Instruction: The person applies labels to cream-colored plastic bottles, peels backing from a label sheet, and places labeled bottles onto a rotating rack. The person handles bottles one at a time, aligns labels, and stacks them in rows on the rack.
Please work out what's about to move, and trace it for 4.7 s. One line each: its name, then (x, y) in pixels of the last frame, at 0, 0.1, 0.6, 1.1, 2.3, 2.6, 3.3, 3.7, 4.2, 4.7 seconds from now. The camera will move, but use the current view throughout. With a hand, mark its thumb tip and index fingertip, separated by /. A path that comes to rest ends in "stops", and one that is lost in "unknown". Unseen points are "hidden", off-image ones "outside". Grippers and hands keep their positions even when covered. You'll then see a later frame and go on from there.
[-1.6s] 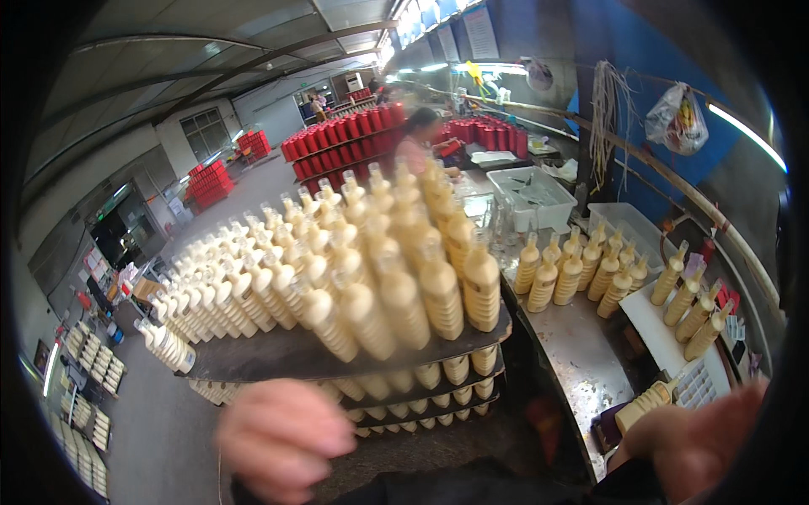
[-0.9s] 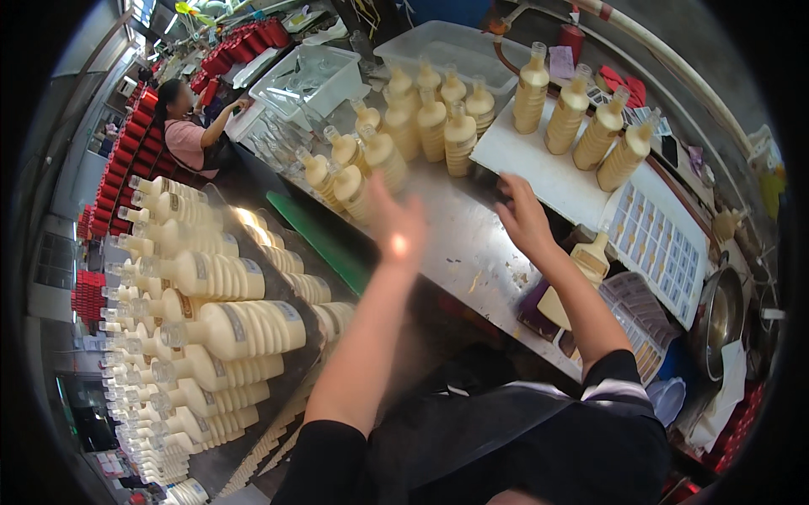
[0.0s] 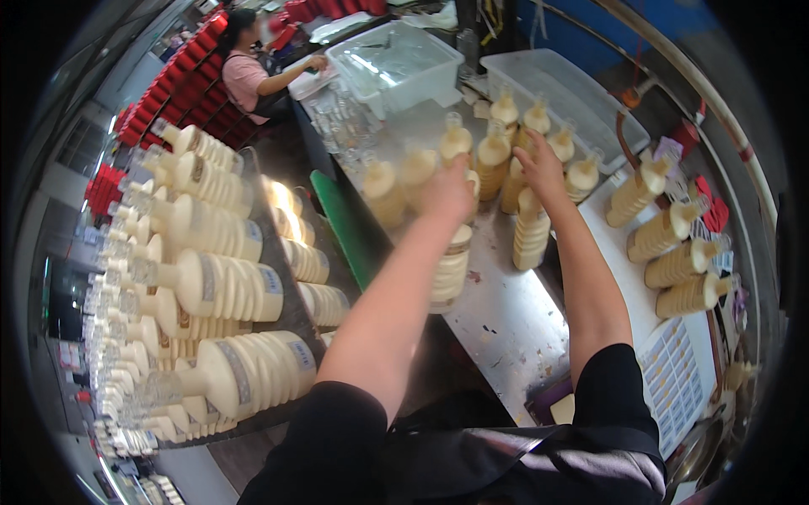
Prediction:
cream ribbed bottle: (449, 263) (451, 269) (427, 398) (264, 504) (167, 473) (163, 471) (134, 439) (140, 443) hidden hidden
cream ribbed bottle: (465, 196) (467, 197) (470, 311) (322, 488) (155, 432) stops
cream ribbed bottle: (514, 183) (514, 185) (501, 216) (366, 467) (169, 419) stops
cream ribbed bottle: (531, 230) (528, 229) (520, 266) (434, 497) (178, 445) (170, 439) (166, 428) stops
left hand: (470, 184)/(461, 160) (472, 192)/(465, 171) (469, 319)/(456, 298) outside/(300, 495) (128, 423)/(120, 419) (122, 421)/(112, 413) (110, 405)/(108, 405) (127, 414)/(126, 412) (133, 414)/(130, 409) (246, 492)/(232, 475)
right hand: (516, 151)/(531, 131) (519, 152)/(533, 139) (523, 198)/(532, 185) (400, 475)/(389, 452) (133, 431)/(127, 414) (125, 420)/(112, 396) (129, 437)/(111, 424) (140, 425)/(127, 417) (143, 476)/(127, 466) (316, 470)/(299, 468)

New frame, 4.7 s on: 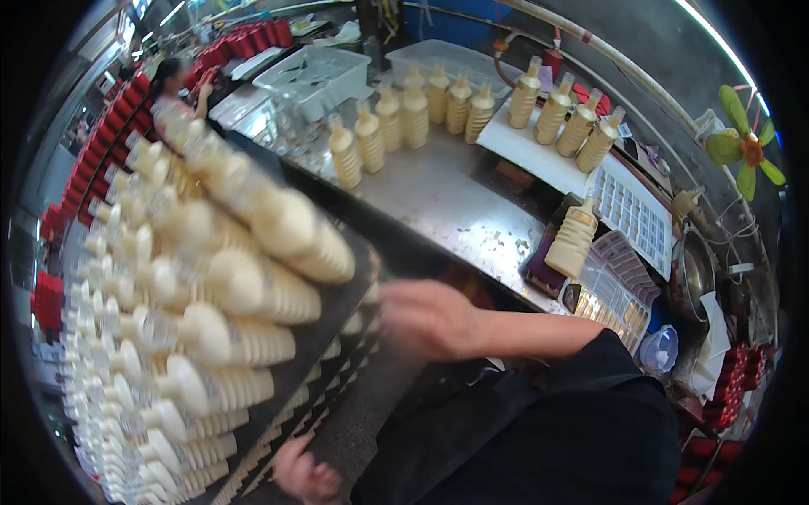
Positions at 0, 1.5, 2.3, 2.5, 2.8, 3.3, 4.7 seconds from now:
cream ribbed bottle: (344, 155) hidden (436, 335) (370, 458) outside outside outside
cream ribbed bottle: (369, 139) hidden (465, 274) (412, 395) outside outside outside
cream ribbed bottle: (389, 121) (388, 124) (433, 155) (454, 261) (399, 427) (337, 461) outside
cream ribbed bottle: (415, 116) (425, 133) (487, 178) (514, 288) (437, 453) hidden hidden
left hand: (320, 465)/(294, 449) (379, 128)/(367, 123) (464, 257)/(447, 242) (420, 375)/(401, 360) outside outside unknown
right hand: (400, 333)/(388, 312) (375, 105)/(373, 93) (451, 135)/(445, 125) (475, 224)/(467, 211) (423, 371)/(410, 364) (359, 439)/(341, 435) outside

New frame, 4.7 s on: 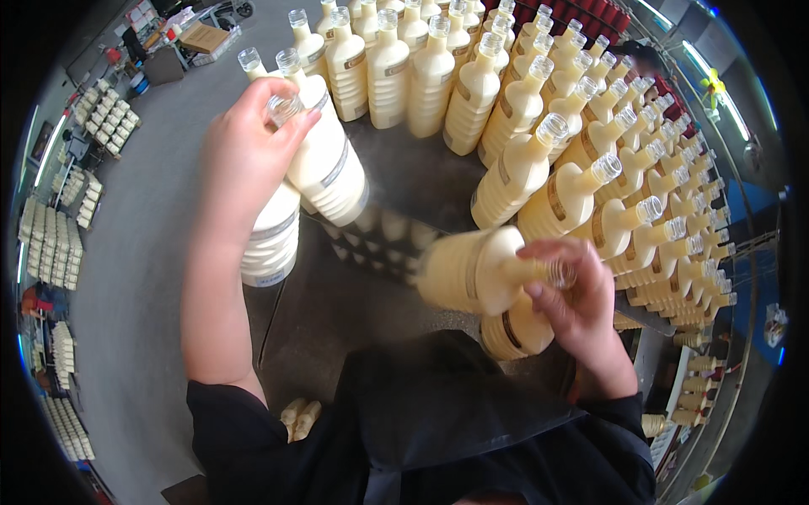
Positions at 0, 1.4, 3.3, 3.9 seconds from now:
cream ribbed bottle: (269, 234) (302, 178) (468, 351) (601, 366)
cream ribbed bottle: (291, 141) (350, 129) hidden hidden
cream ribbed bottle: (474, 270) (396, 139) hidden hidden
cream ribbed bottle: (518, 328) (453, 162) hidden hidden
left hand: (306, 113)/(291, 97) (355, 74)/(344, 50) (482, 333)/(487, 329) (593, 373)/(608, 364)
right hand: (525, 284)/(535, 253) (443, 73)/(451, 43) (464, 354)/(464, 328) (598, 370)/(607, 363)

